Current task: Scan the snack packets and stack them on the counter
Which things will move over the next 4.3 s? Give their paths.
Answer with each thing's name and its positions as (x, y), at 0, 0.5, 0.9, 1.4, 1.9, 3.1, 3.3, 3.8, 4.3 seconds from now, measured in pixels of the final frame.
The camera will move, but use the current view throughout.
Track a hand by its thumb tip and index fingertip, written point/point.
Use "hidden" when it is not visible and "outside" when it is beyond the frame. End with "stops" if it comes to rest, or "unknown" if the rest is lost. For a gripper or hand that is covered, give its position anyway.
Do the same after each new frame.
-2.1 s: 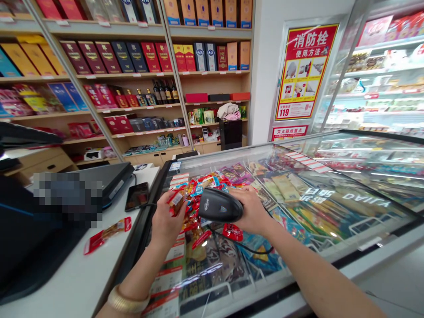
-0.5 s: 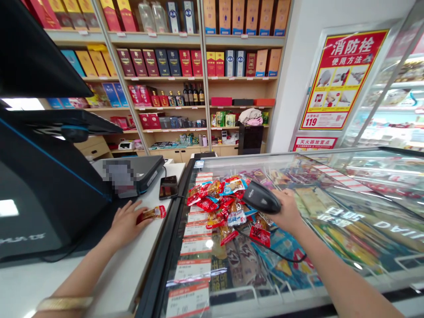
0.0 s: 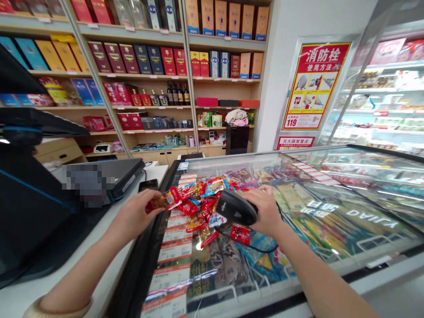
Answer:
black barcode scanner: (236, 208) (229, 214) (229, 214) (248, 180) (229, 193) (245, 185) (245, 186) (229, 216) (225, 219)
red snack packet: (166, 201) (187, 201) (189, 200) (190, 193) (187, 195) (172, 228) (167, 218) (180, 210) (182, 211)
left hand: (164, 207)/(161, 201) (184, 209)/(184, 201) (187, 210)/(186, 202) (190, 194)/(186, 186) (199, 201)/(197, 188) (182, 221)/(170, 217) (179, 213)/(172, 209) (183, 212)/(183, 196) (183, 210)/(179, 199)
right hand: (239, 213)/(237, 204) (237, 216)/(234, 208) (236, 217)/(234, 209) (249, 192)/(249, 184) (237, 203)/(236, 196) (246, 194)/(249, 193) (245, 195)/(247, 192) (233, 220)/(231, 211) (231, 222)/(229, 215)

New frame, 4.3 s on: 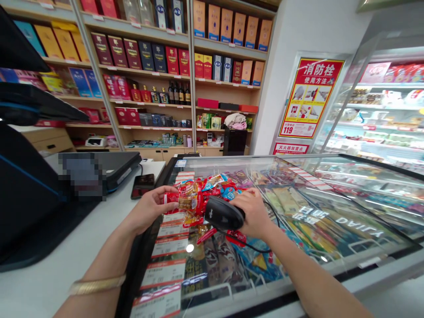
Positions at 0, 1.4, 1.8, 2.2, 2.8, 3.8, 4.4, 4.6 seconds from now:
black barcode scanner: (223, 215) (235, 198) (235, 198) (236, 196) (235, 195) (239, 193) stops
red snack packet: (182, 203) (79, 221) stops
red snack packet: hidden (192, 190) (177, 179) (188, 180) (189, 178) (102, 222) stops
red snack packet: hidden hidden hidden hidden hidden hidden (176, 190) (170, 183)
left hand: (182, 204)/(178, 193) (190, 199)/(193, 184) (177, 178)/(179, 178) (195, 184)/(193, 185) (189, 183)/(187, 177) (172, 192)/(166, 194) (172, 192)/(171, 199) (163, 185)/(169, 189)
right hand: (230, 218)/(228, 211) (237, 206)/(237, 197) (236, 207)/(237, 198) (232, 208)/(237, 207) (231, 207)/(236, 207) (235, 204)/(240, 203) (236, 203)/(238, 200) (236, 203)/(238, 199)

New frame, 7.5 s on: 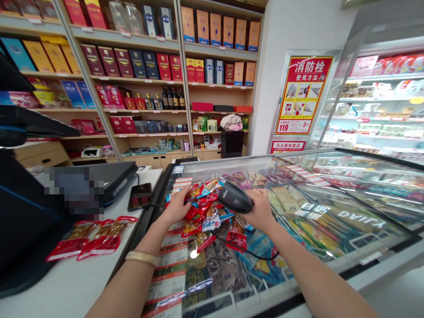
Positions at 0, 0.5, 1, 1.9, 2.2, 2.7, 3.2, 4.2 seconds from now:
red snack packet: (192, 193) (169, 189) (179, 193) (112, 224) (109, 228) stops
left hand: (189, 202)/(193, 186) (177, 190)/(177, 187) (190, 197)/(189, 195) (126, 217)/(119, 212) (173, 201)/(178, 191) (189, 208)/(201, 199) (176, 196)/(164, 182) (185, 202)/(180, 195)
right hand: (235, 208)/(236, 199) (233, 211)/(234, 203) (230, 216)/(230, 209) (235, 208)/(240, 206) (235, 204)/(240, 202) (234, 205)/(240, 202) (234, 209)/(238, 204) (232, 212)/(233, 207)

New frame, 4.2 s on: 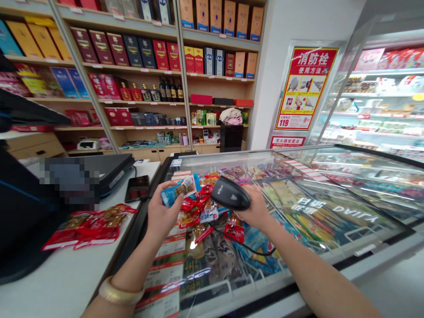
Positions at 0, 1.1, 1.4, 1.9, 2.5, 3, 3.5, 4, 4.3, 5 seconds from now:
blue snack packet: (181, 190) (101, 220) stops
red snack packet: hidden (186, 203) (180, 203) (174, 193) (178, 187) (148, 184) (69, 231) stops
red snack packet: hidden hidden hidden hidden hidden hidden hidden hidden (207, 195) (185, 182)
left hand: (182, 194)/(177, 188) (192, 204)/(184, 203) (183, 204)/(181, 200) (159, 187)/(161, 189) (167, 184)/(162, 187) (131, 185)/(128, 185) (105, 201)/(75, 200) (174, 189)/(173, 178) (212, 204)/(215, 192) (185, 188)/(174, 182)

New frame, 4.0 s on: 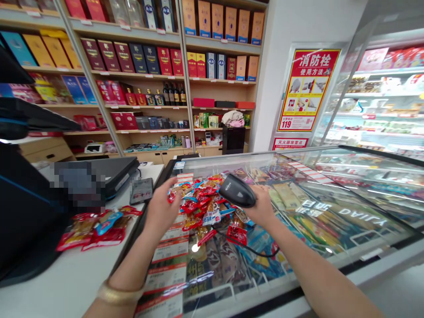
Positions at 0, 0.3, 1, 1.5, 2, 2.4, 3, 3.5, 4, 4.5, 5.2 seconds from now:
black barcode scanner: (237, 191) (236, 193) (238, 190) (228, 201) (232, 199) (234, 196) (233, 197) (234, 198) (231, 206) (221, 229) (235, 203)
red snack packet: hidden (209, 197) (188, 185) (192, 190) (179, 185) (102, 212) (91, 221) (91, 221) (91, 221) (91, 221) hidden
red snack packet: hidden hidden hidden hidden hidden hidden (182, 211) (173, 209) (162, 213) (173, 225) (103, 205)
left hand: (178, 192)/(176, 180) (215, 207)/(218, 194) (188, 191)/(177, 185) (187, 194)/(181, 180) (176, 191)/(169, 187) (112, 209)/(105, 211) (188, 201)/(184, 204) (175, 195)/(173, 201) (174, 205)/(177, 201) (186, 210)/(191, 210) (114, 200)/(111, 200)
right hand: (237, 202)/(238, 196) (237, 203)/(237, 195) (235, 201)/(239, 196) (235, 209)/(232, 201) (235, 208)/(234, 199) (239, 205)/(237, 197) (237, 205)/(236, 197) (237, 207)/(235, 197) (232, 213)/(232, 204) (228, 223)/(224, 218) (238, 208)/(236, 200)

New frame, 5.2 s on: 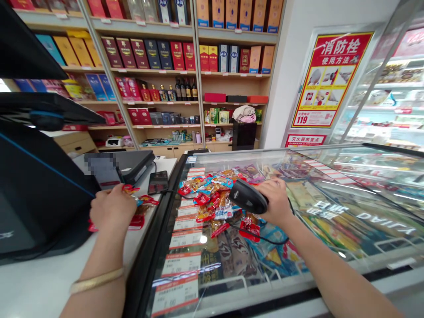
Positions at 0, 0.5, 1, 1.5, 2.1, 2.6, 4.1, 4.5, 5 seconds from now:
black barcode scanner: (248, 198) (249, 192) (249, 191) (242, 201) (236, 205) (246, 195) (241, 204) (234, 204) (233, 204)
red snack packet: (126, 192) (96, 239) stops
red snack packet: hidden (196, 191) (200, 188) (189, 189) (190, 187) hidden (119, 207) stops
left hand: (135, 188)/(132, 189) (196, 194)/(194, 186) (194, 191)/(195, 192) (174, 183)/(174, 186) (177, 182)/(176, 186) unknown
right hand: (251, 203)/(249, 195) (251, 200)/(251, 191) (252, 199)/(251, 190) (245, 207)/(244, 199) (241, 213)/(239, 205) (248, 205)/(247, 194) (243, 212)/(242, 201) (234, 216)/(236, 205) (236, 213)/(237, 205)

